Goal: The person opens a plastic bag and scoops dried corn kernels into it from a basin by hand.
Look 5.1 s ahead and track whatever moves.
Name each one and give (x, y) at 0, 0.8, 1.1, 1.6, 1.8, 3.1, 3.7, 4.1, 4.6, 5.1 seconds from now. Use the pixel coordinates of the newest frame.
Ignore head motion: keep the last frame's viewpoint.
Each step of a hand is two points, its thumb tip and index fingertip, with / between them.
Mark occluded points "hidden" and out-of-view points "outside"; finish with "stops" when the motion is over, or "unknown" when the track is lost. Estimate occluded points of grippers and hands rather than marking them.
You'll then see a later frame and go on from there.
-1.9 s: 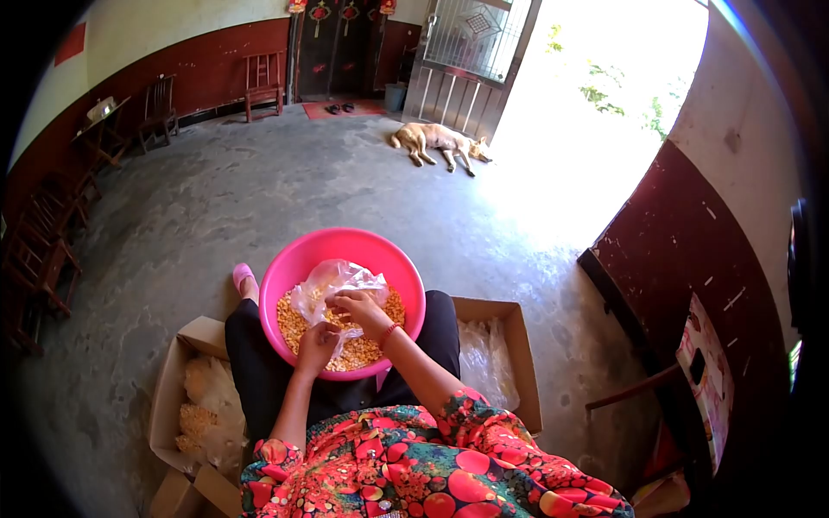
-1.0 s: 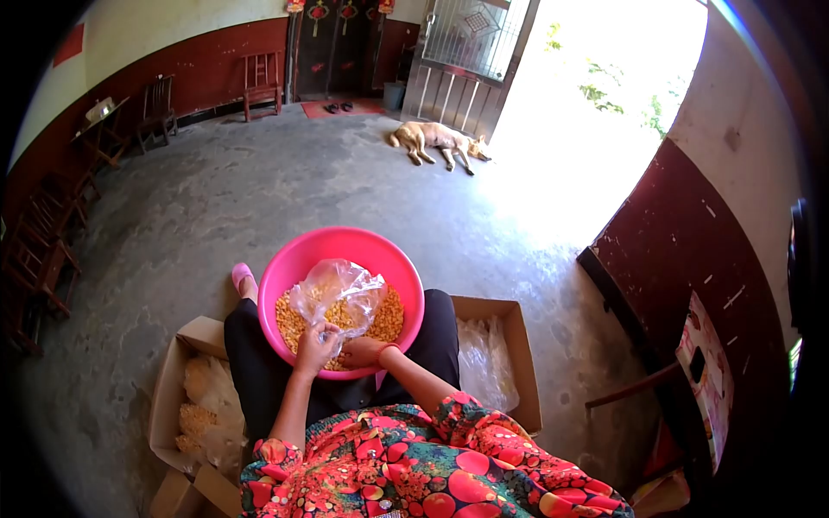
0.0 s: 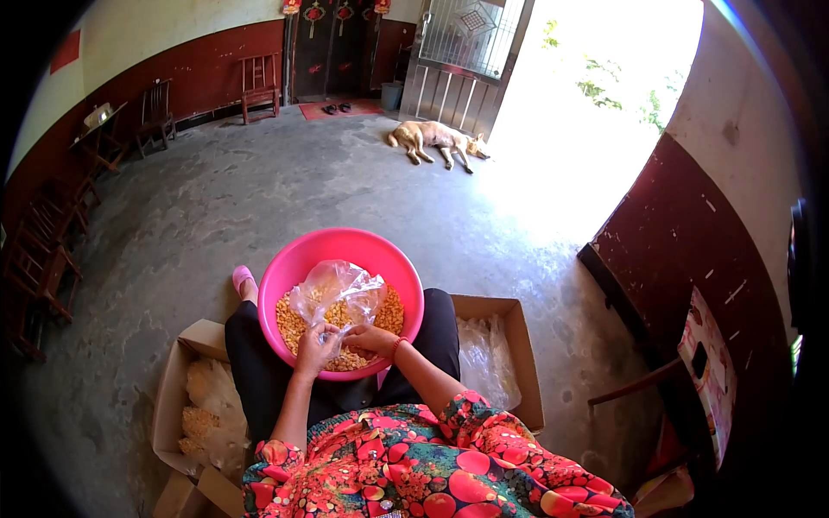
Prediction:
right hand: (342, 340)/(346, 346) (348, 330)/(346, 340) (353, 309)/(349, 311) (363, 319)/(364, 324) (374, 339)/(377, 335) (346, 331)/(345, 341) (333, 303)/(330, 296) (364, 324)/(366, 325) (344, 357)/(349, 351) (344, 361)/(349, 359)

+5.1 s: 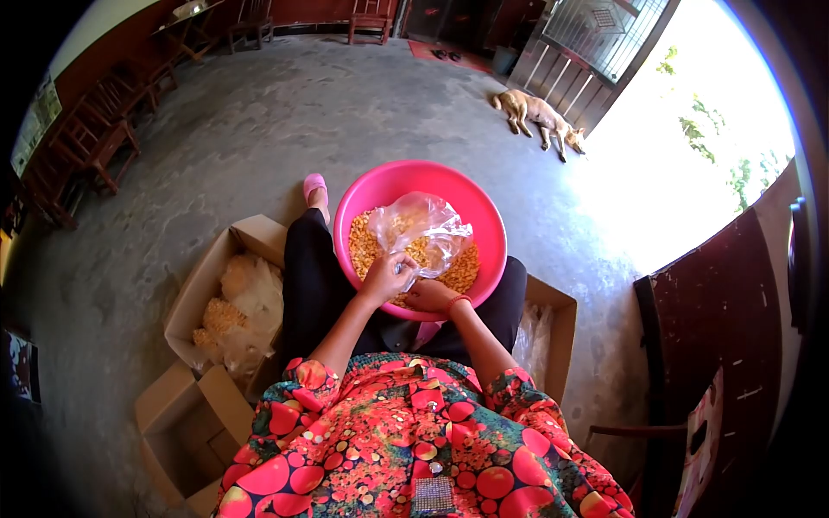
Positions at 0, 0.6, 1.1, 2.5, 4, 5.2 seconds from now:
left hand: (411, 270)/(412, 267) (404, 257)/(410, 250) (411, 268)/(416, 266) stops
right hand: (406, 299)/(409, 298) (409, 291)/(411, 296) (429, 266)/(422, 268) (419, 297)/(418, 292) (422, 273)/(420, 283) (424, 296)/(420, 290)

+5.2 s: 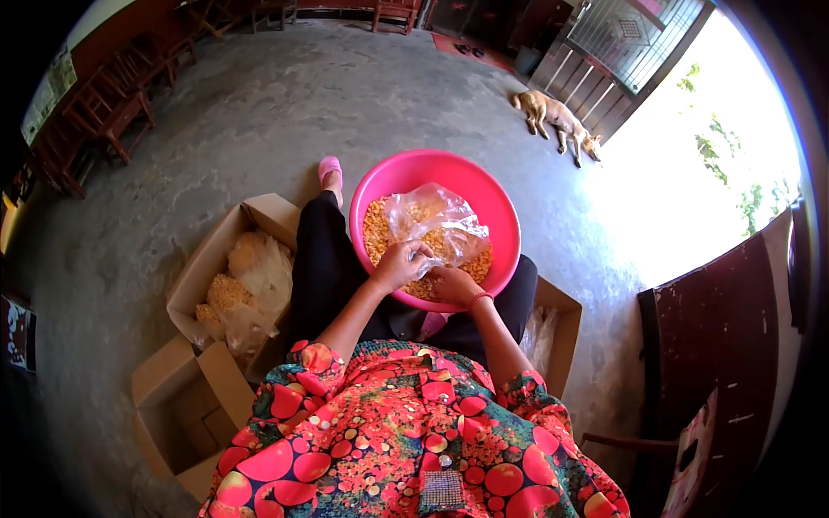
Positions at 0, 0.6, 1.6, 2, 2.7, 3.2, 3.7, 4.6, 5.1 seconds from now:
clear plastic bag: (435, 224) (435, 223) (435, 223) (435, 223) (434, 224) (435, 225) (438, 229) (446, 239) (458, 232)
left hand: (424, 258)/(428, 256) (423, 257)/(428, 255) (424, 257)/(428, 257) (424, 257)/(428, 256) (424, 258)/(428, 257) (420, 249)/(427, 250) (418, 247)/(426, 246) (412, 211)/(421, 201) (444, 196)/(453, 179)
right hand: (435, 287)/(431, 280) (420, 289)/(418, 285) (450, 255)/(442, 257) (466, 246)/(464, 236) (465, 253)/(462, 245) (468, 250)/(482, 236) (483, 248)/(478, 245) (529, 218)/(516, 204) (496, 222)/(487, 200)

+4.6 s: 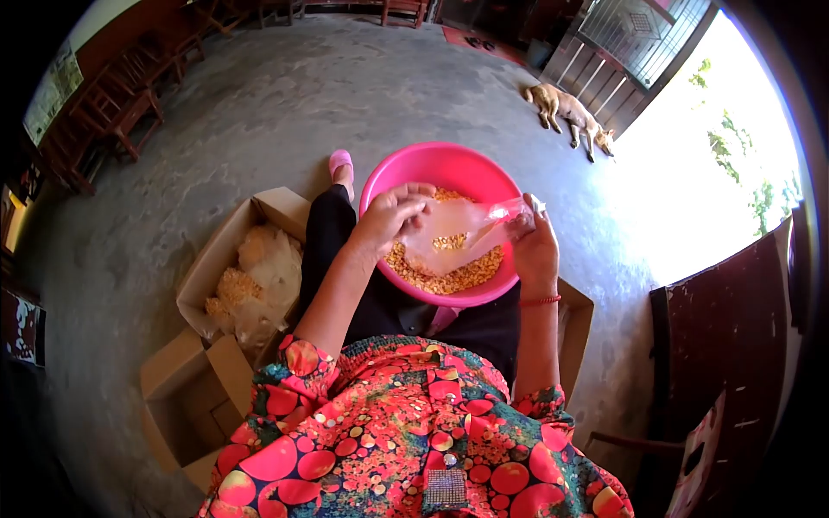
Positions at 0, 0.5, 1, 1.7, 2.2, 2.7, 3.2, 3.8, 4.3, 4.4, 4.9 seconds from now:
clear plastic bag: (456, 233) (468, 226) (458, 230) (439, 243) (458, 243) (480, 259) (448, 260) (392, 230) (389, 224) (380, 219) (418, 228)
left hand: (422, 204)/(431, 193) (453, 188)/(463, 171) (450, 205)/(457, 173) (458, 239)/(460, 219) (437, 237)/(438, 221) (453, 263)/(439, 210) (442, 248)/(453, 240) (422, 222)/(436, 235) (416, 217)/(430, 233) (414, 216)/(427, 231) (438, 239)/(438, 245)
right hand: (541, 212)/(528, 198) (507, 216)/(498, 193) (495, 223)/(485, 214) (450, 246)/(441, 242) (446, 272)/(448, 254) (467, 253)/(470, 234) (430, 258)/(426, 247) (496, 283)/(498, 265) (509, 314)/(514, 298) (471, 334)/(469, 331) (444, 272)/(454, 254)

